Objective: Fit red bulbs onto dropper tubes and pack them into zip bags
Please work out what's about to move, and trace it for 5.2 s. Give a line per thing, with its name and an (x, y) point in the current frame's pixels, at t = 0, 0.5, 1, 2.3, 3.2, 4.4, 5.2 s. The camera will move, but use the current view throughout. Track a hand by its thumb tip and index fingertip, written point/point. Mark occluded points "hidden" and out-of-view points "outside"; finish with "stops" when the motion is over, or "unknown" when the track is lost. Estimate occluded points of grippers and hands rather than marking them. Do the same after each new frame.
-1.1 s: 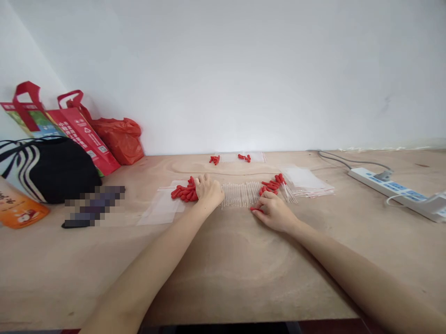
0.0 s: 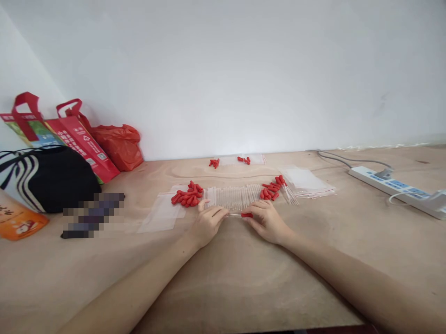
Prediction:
red rubber bulb: (247, 215) (248, 215) (248, 220) (246, 219) (280, 179) hidden hidden
clear glass dropper tube: (232, 214) (235, 217) (236, 220) (236, 220) (284, 196) hidden hidden
left hand: (225, 213)/(230, 216) (222, 217)/(235, 217) (222, 218)/(236, 219) (232, 221)/(239, 221) (236, 221)/(240, 216) (217, 200)/(211, 197) (220, 189)/(215, 193)
right hand: (247, 219)/(241, 217) (246, 218)/(240, 218) (246, 222)/(244, 225) (241, 223)/(240, 221) (278, 183)/(281, 181) (272, 184)/(273, 186) (243, 221)/(240, 220)

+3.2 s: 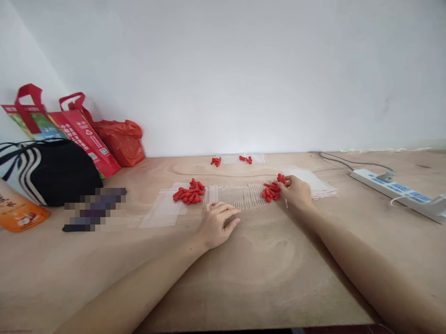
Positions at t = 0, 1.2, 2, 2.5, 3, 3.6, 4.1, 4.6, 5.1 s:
red rubber bulb: hidden hidden (244, 216) (251, 208) (248, 212) (248, 216) (249, 218) stops
clear glass dropper tube: hidden hidden (223, 190) (234, 206) (235, 212) (238, 216) (237, 218) stops
left hand: (237, 219)/(241, 215) (218, 198)/(213, 195) (222, 187)/(217, 191) (225, 210)/(230, 209) (227, 212)/(235, 212) (228, 217)/(239, 215) (229, 218)/(238, 219) (230, 220)/(239, 220) (231, 221)/(239, 223)
right hand: (280, 183)/(283, 181) (274, 183)/(275, 185) (245, 219)/(242, 219) (253, 212)/(248, 211) (248, 217)/(244, 213) (250, 217)/(243, 219) (248, 221)/(244, 221) (245, 223)/(245, 224) (241, 223)/(245, 223)

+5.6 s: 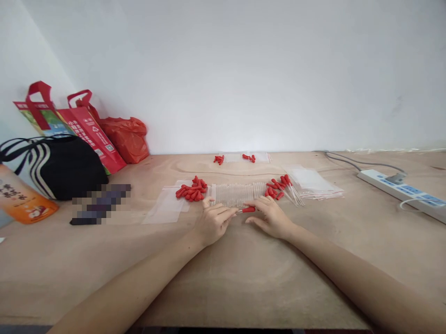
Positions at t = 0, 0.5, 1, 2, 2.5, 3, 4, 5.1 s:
red rubber bulb: (249, 210) (251, 203) (292, 171) (284, 179) hidden hidden hidden hidden
clear glass dropper tube: (236, 212) (237, 210) (294, 190) hidden hidden hidden hidden hidden
clear glass dropper tube: hidden hidden hidden hidden hidden hidden (228, 189) (238, 213)
left hand: (233, 214)/(240, 214) (236, 212)/(240, 203) (232, 212)/(234, 200) (232, 213)/(234, 209) (223, 206)/(222, 203) (216, 193)/(209, 193) (227, 188)/(225, 191) (233, 214)/(240, 214)
right hand: (246, 221)/(243, 207) (245, 211)/(246, 203) (291, 174)/(290, 176) (284, 188)/(283, 189) (286, 181)/(287, 184) (262, 213)/(260, 213) (258, 207)/(252, 204) (248, 218)/(240, 215)

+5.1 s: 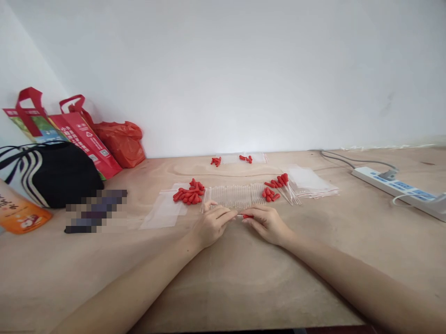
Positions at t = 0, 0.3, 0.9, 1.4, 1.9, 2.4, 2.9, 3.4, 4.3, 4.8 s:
red rubber bulb: (247, 216) (246, 219) (246, 221) (245, 222) (255, 201) (274, 173) (278, 175) (279, 180) hidden hidden
clear glass dropper tube: (236, 215) (237, 218) (238, 220) (237, 222) (240, 210) (279, 192) (285, 192) hidden hidden hidden
red rubber bulb: hidden hidden hidden hidden hidden hidden hidden hidden (255, 200) (251, 215)
left hand: (231, 216)/(239, 216) (229, 217)/(239, 217) (229, 219)/(238, 220) (232, 221)/(240, 222) (233, 214)/(235, 216) (232, 217)/(233, 212) (230, 217)/(232, 214) (229, 218)/(231, 217) (211, 200)/(206, 198) (211, 192)/(207, 194)
right hand: (246, 220)/(238, 217) (247, 221)/(240, 221) (245, 225)/(241, 224) (242, 226)/(239, 225) (249, 207)/(251, 201) (275, 176)/(272, 171) (277, 179)/(276, 178) (281, 183)/(282, 185) (263, 200)/(262, 206) (252, 216)/(255, 217)

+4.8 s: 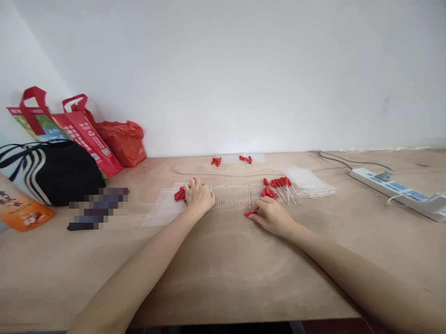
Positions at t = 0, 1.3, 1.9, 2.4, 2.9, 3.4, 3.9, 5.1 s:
red rubber bulb: (250, 213) (251, 213) (251, 221) (249, 222) (253, 209) (281, 172) (276, 180) (281, 181)
clear glass dropper tube: (212, 195) (239, 213) (241, 220) (240, 220) (239, 214) (286, 189) hidden hidden
left hand: (211, 192)/(207, 193) (230, 215)/(239, 214) (227, 220)/(242, 221) (230, 221)/(241, 222) (237, 217)/(241, 210) (228, 212)/(230, 204) (228, 213)/(229, 209) (223, 210)/(223, 206)
right hand: (251, 215)/(255, 215) (248, 218)/(243, 214) (248, 227)/(244, 225) (244, 225)/(242, 223) (249, 212)/(250, 206) (281, 175)/(279, 173) (273, 183)/(276, 185) (278, 183)/(279, 186)

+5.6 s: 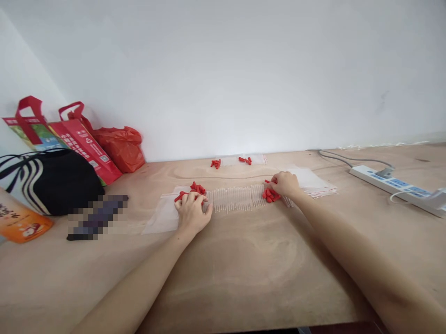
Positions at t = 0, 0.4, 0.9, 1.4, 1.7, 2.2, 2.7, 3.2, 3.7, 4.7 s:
red rubber bulb: hidden (253, 211) (252, 215) (249, 218) (248, 216) (249, 219) (248, 223) (249, 225) (254, 218) (253, 223)
clear glass dropper tube: hidden hidden (211, 197) (233, 215) (236, 217) (238, 220) (239, 223) (239, 224) (239, 219) (238, 223)
left hand: (210, 204)/(206, 202) (208, 197)/(204, 198) (209, 192)/(204, 196) (231, 215)/(232, 217) (233, 217)/(234, 218) (234, 220)/(240, 219) (235, 223)/(242, 222) (236, 224)/(243, 226) (232, 220)/(236, 221) (231, 223)/(236, 226)
right hand: (272, 183)/(273, 185) (257, 213)/(257, 213) (256, 218)/(257, 218) (251, 220)/(248, 219) (249, 218)/(245, 218) (248, 224)/(242, 221) (248, 225)/(243, 224) (243, 229)/(243, 228) (248, 222)/(250, 220) (246, 228)/(246, 227)

